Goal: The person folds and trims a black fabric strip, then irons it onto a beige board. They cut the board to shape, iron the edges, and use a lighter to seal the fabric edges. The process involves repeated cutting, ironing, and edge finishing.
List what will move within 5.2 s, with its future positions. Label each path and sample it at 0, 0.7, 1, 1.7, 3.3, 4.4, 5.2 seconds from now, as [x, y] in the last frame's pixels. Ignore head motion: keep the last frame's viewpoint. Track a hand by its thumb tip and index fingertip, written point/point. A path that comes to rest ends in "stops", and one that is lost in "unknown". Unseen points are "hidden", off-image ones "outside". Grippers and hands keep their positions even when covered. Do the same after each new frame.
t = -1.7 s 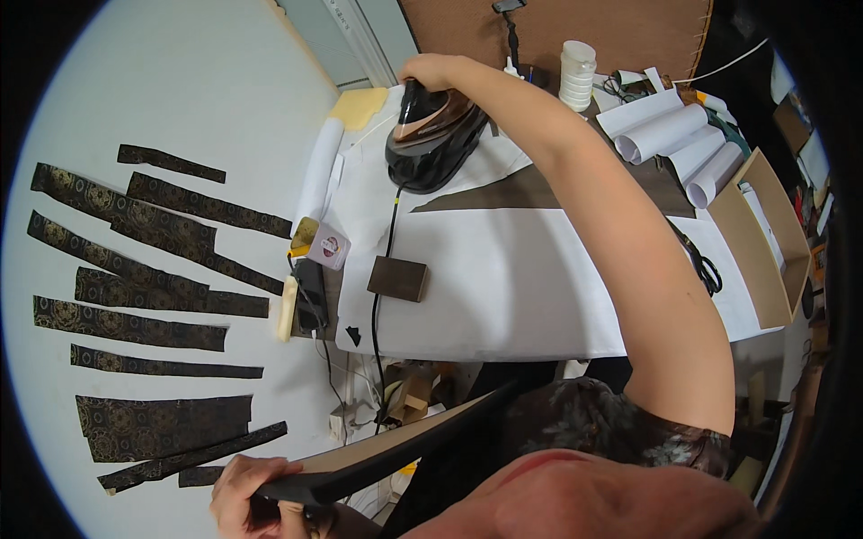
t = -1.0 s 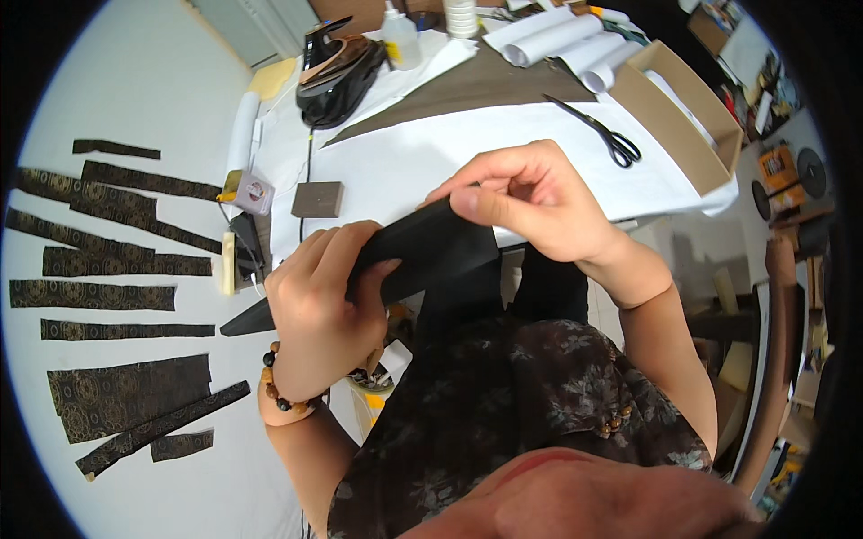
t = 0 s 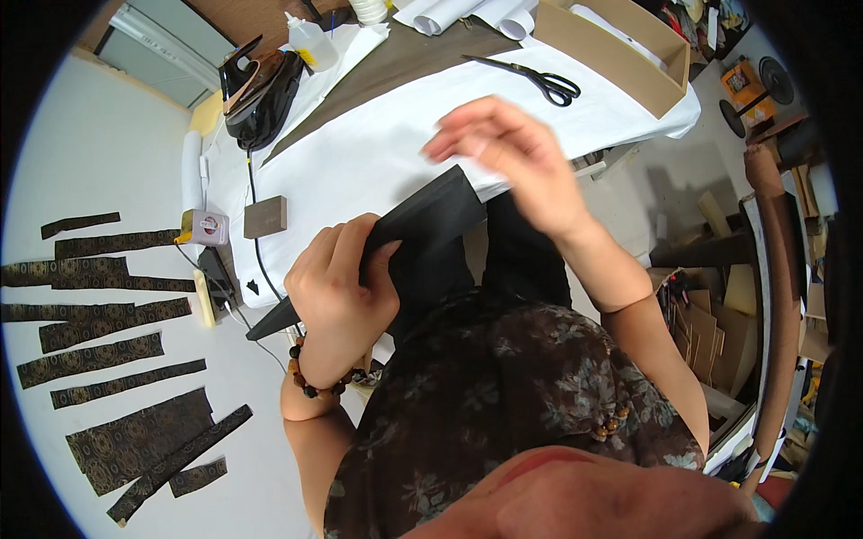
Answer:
black fabric-covered beige board: [391, 243] [369, 234] [372, 226] [376, 220] [402, 137] [248, 193] [257, 169]
white paper roll: [448, 12] [448, 12] [448, 12] [448, 12] hidden outside outside
left hand: [377, 243]/[372, 225] [353, 235]/[343, 224] [356, 219]/[327, 207] [289, 242]/[268, 232] [460, 380]/[460, 321] [272, 281]/[259, 260] [273, 254]/[255, 234]
right hand: [467, 138]/[434, 139] [418, 158]/[396, 168] [443, 120]/[419, 139] [517, 91]/[495, 91] [539, 124]/[531, 98] [458, 15]/[436, 7] [446, 21]/[444, 20]

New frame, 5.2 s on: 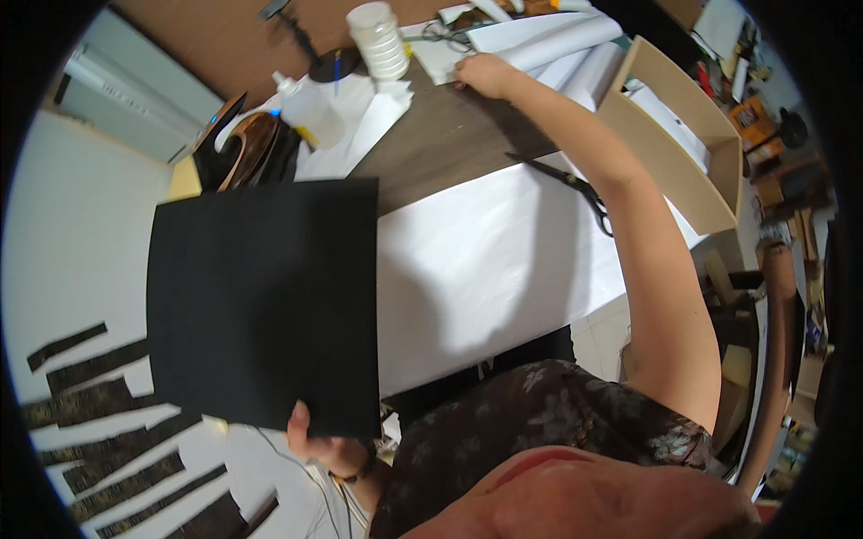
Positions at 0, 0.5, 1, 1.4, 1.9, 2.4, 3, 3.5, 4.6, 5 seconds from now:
black fabric-covered beige board: [267, 303] [271, 353] [274, 394] [284, 402] [285, 403] [285, 406] [288, 400] [334, 461] [347, 455] [310, 376]
pink lighter: hidden [406, 187] [447, 318] [455, 335] [446, 347] [445, 351] [458, 348] [519, 352] [597, 347] [555, 310]
white paper roll: [560, 43] [565, 69] stops
left hand: [310, 413]/[281, 385] [259, 470]/[242, 425] [252, 496]/[247, 469] [258, 503]/[250, 473] [259, 502]/[254, 474] [260, 503]/[258, 480] [268, 505]/[258, 474] [275, 499]/[276, 487] [276, 487]/[281, 480] [281, 491]/[275, 458]
right hand: [473, 79]/[470, 76] [411, 181]/[406, 198] [420, 275]/[461, 332] [435, 300]/[461, 355] [424, 320]/[456, 363] [413, 332]/[453, 360] [455, 317]/[420, 360] [516, 384]/[414, 379] [588, 344]/[472, 408] [604, 243]/[468, 334]

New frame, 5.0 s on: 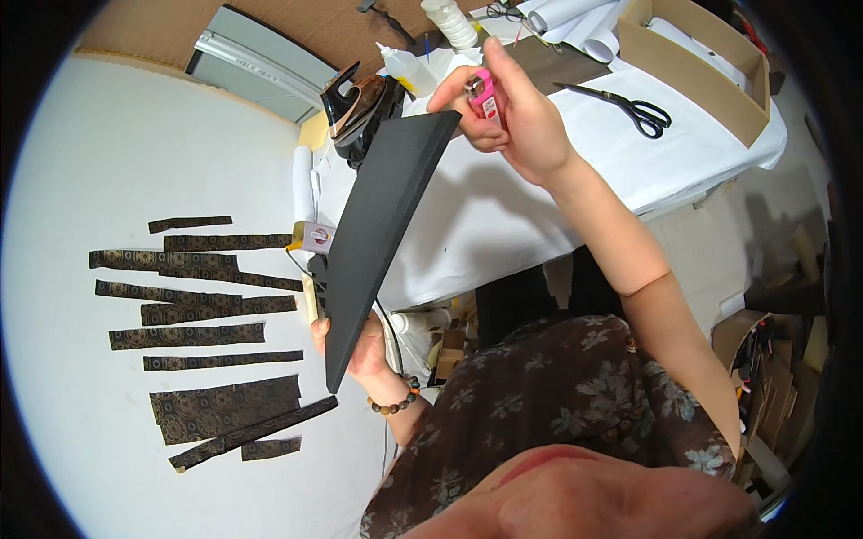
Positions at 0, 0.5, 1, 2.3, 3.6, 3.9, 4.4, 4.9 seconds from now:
black fabric-covered beige board: [378, 226] [381, 233] [383, 231] [314, 213] [332, 219] [339, 216] [338, 227] [344, 233]
pink lighter: [484, 97] [513, 134] [523, 103] [439, 240] [416, 204] [415, 204] [424, 192] [402, 214]
left hand: [325, 321]/[332, 290] [325, 324]/[333, 300] [325, 325]/[335, 296] [324, 232]/[318, 212] [326, 230]/[327, 213] [316, 227]/[319, 212] [317, 228]/[322, 213] [321, 233]/[331, 214]
right hand: [490, 48]/[429, 111] [495, 103]/[472, 129] [492, 111]/[468, 131] [427, 197]/[449, 255] [410, 192]/[416, 235] [407, 188]/[398, 230] [394, 189]/[374, 186] [396, 210]/[375, 189]

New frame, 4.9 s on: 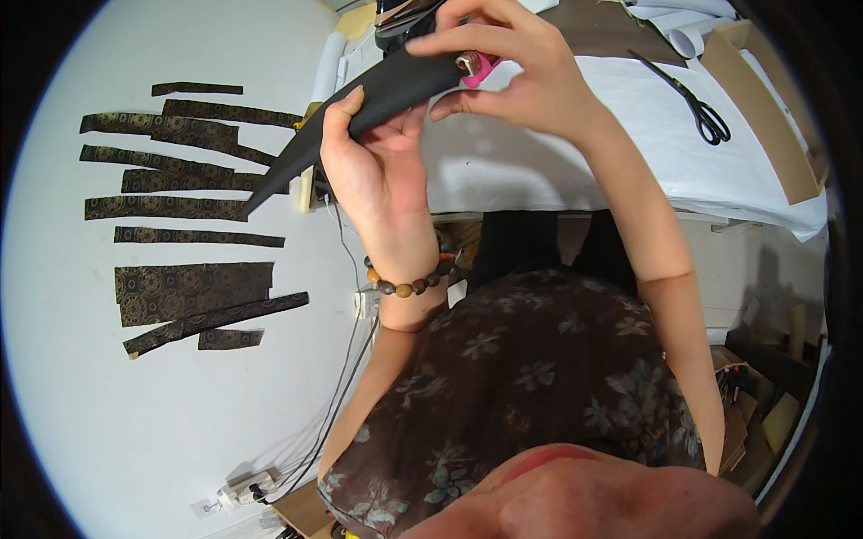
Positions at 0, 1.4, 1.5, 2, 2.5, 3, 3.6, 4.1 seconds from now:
black fabric-covered beige board: [378, 94] [406, 82] [407, 86] [415, 85] [419, 83] [408, 89] [410, 83] [415, 88]
black and copper cordless iron: [405, 12] [405, 12] [405, 12] outside outside outside outside outside
pink lighter: [477, 67] [559, 82] [559, 82] [559, 82] [559, 82] [559, 82] [559, 82] hidden
left hand: [348, 91]/[365, 77] [440, 79]/[395, 72] [442, 84]/[396, 77] [462, 83]/[403, 83] [449, 62]/[393, 72] [451, 64]/[381, 68] [452, 60]/[384, 59] [454, 72]/[395, 81]
right hand: [451, 82]/[435, 51] outside outside outside outside outside unknown

